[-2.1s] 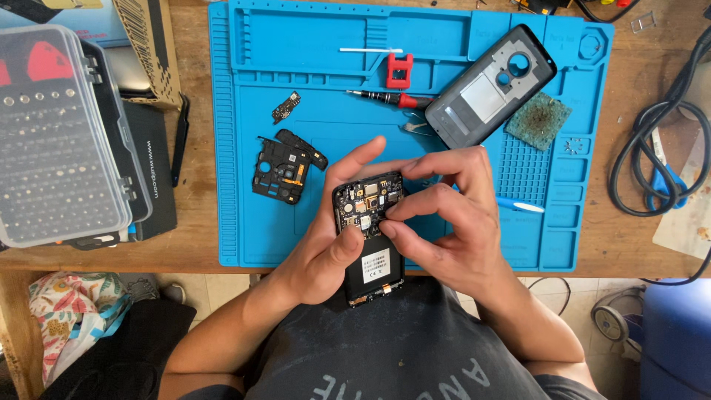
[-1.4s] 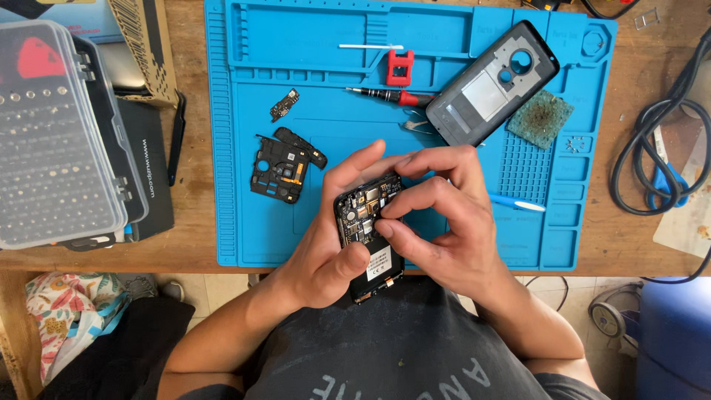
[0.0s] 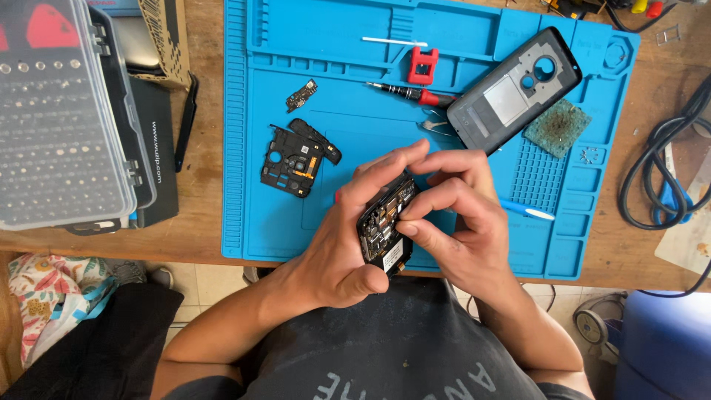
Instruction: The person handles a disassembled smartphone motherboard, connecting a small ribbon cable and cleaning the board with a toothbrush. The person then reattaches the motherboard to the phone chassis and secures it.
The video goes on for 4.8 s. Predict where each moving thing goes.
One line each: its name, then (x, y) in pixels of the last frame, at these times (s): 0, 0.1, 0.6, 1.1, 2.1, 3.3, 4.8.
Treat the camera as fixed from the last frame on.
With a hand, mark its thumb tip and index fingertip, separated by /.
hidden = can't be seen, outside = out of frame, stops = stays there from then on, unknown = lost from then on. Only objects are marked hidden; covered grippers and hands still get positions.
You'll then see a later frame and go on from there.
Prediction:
left hand: (377, 285)/(404, 157) (380, 287)/(404, 161) (386, 289)/(405, 164) (384, 287)/(403, 162) (389, 286)/(400, 168) (364, 207)/(376, 137) (385, 222)/(377, 136)
right hand: (405, 224)/(409, 217) (406, 223)/(408, 216) (402, 232)/(412, 222) (406, 234)/(413, 225) (404, 226)/(412, 222) (406, 232)/(427, 203) (408, 239)/(431, 232)

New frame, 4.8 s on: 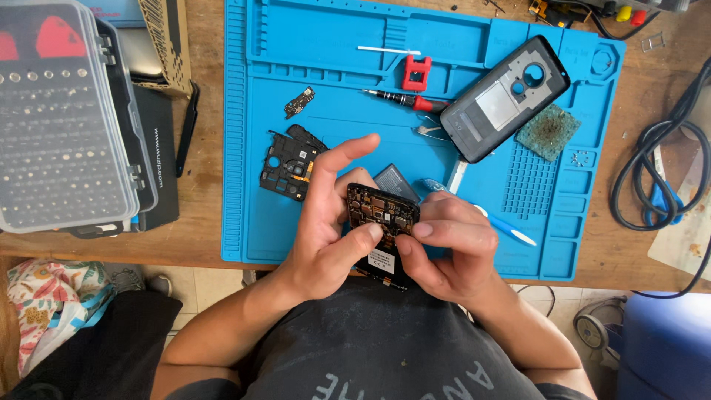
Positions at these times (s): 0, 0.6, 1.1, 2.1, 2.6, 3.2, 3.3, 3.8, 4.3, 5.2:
opened smartphone chassis with motherboard: (381, 233) (388, 235) (399, 240) (397, 238) (400, 237) (401, 226) (406, 212) (398, 201) (400, 196) (398, 203)
left hand: (380, 222)/(372, 140) (385, 228)/(369, 141) (375, 239)/(391, 158) (374, 262)/(392, 166) (384, 267)/(400, 174) (383, 261)/(404, 154) (408, 261)/(415, 150) (409, 232)/(400, 144) (407, 233)/(398, 146) (419, 256)/(404, 154)
right hand: (403, 240)/(425, 232) (418, 233)/(446, 217) (433, 216)/(453, 194) (405, 219)/(413, 175) (405, 220)/(415, 172) (412, 206)/(439, 164) (421, 199)/(455, 162) (416, 207)/(450, 162) (417, 204)/(423, 188) (422, 202)/(424, 195)

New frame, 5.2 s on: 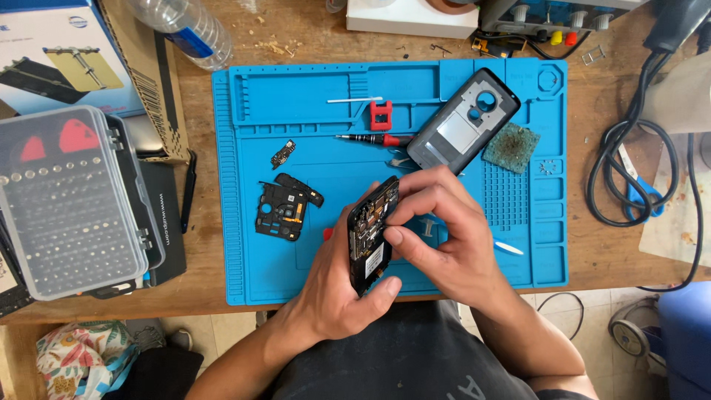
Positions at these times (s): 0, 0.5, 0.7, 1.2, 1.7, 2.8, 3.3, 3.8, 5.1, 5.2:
opened smartphone chassis with motherboard: (372, 233) (375, 238) (375, 238) (376, 240) (378, 241) (380, 242) (381, 245) (383, 244) (378, 240) (376, 241)
left hand: (398, 278)/(374, 188) (397, 286)/(375, 192) (398, 287)/(375, 191) (397, 288)/(379, 195) (399, 289)/(384, 199) (400, 286)/(383, 200) (400, 290)/(384, 200) (402, 290)/(391, 199) (378, 271)/(379, 215) (373, 263)/(375, 213)
right hand: (390, 230)/(393, 223) (391, 228)/(398, 226) (390, 228)/(397, 222) (391, 231)/(398, 226) (392, 234)/(400, 229) (393, 229)/(417, 194) (396, 234)/(416, 189) (396, 234)/(420, 189) stops

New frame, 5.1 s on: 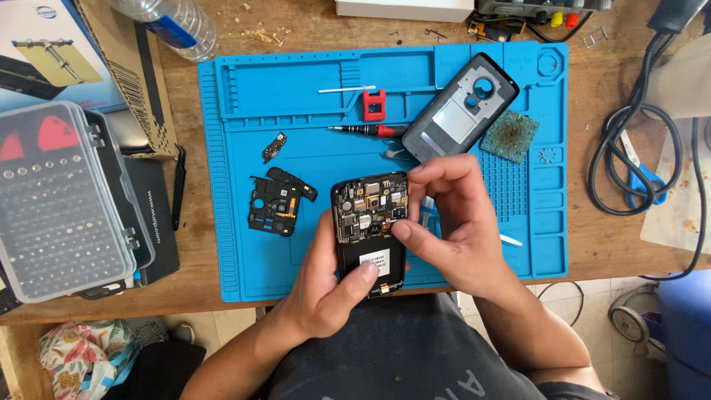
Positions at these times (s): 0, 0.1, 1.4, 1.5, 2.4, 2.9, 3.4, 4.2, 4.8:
opened smartphone chassis with motherboard: (371, 233) (368, 234) (354, 248) (352, 247) (350, 230) (348, 229) (353, 230) stops
left hand: (371, 266)/(372, 207) (366, 257)/(368, 206) (347, 243)/(354, 218) (346, 244)/(353, 222) (353, 244)/(347, 207) (346, 244)/(344, 206) (349, 247)/(346, 205) (351, 247)/(348, 200) (356, 243)/(351, 204)
right hand: (397, 226)/(420, 180) (393, 227)/(415, 182) (380, 247)/(391, 218) (380, 248)/(388, 221) (367, 236)/(376, 230) (366, 243)/(373, 225) (370, 234)/(377, 231) stops

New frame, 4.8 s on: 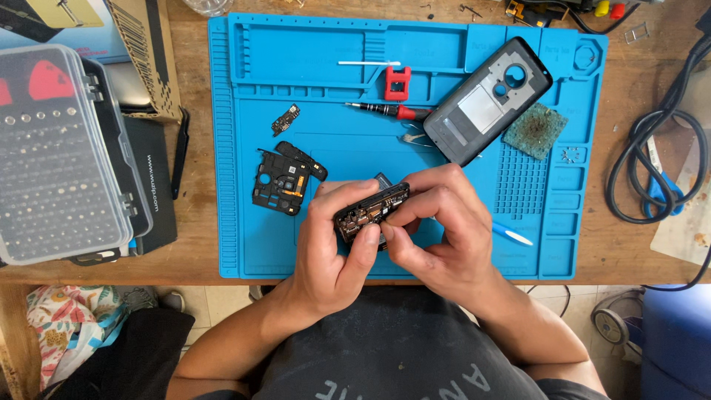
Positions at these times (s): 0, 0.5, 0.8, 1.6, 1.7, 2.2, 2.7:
opened smartphone chassis with motherboard: (370, 216) (366, 219) (369, 231) (374, 232) stops
left hand: (371, 229)/(369, 187) (362, 230)/(345, 188) (359, 231)/(348, 188) (371, 239)/(353, 176) stops
right hand: (384, 220)/(394, 221) (378, 234)/(394, 227) (388, 232)/(398, 209) (386, 233)/(401, 206) (386, 237)/(400, 206) (398, 237)/(395, 211) (401, 241)/(396, 212)

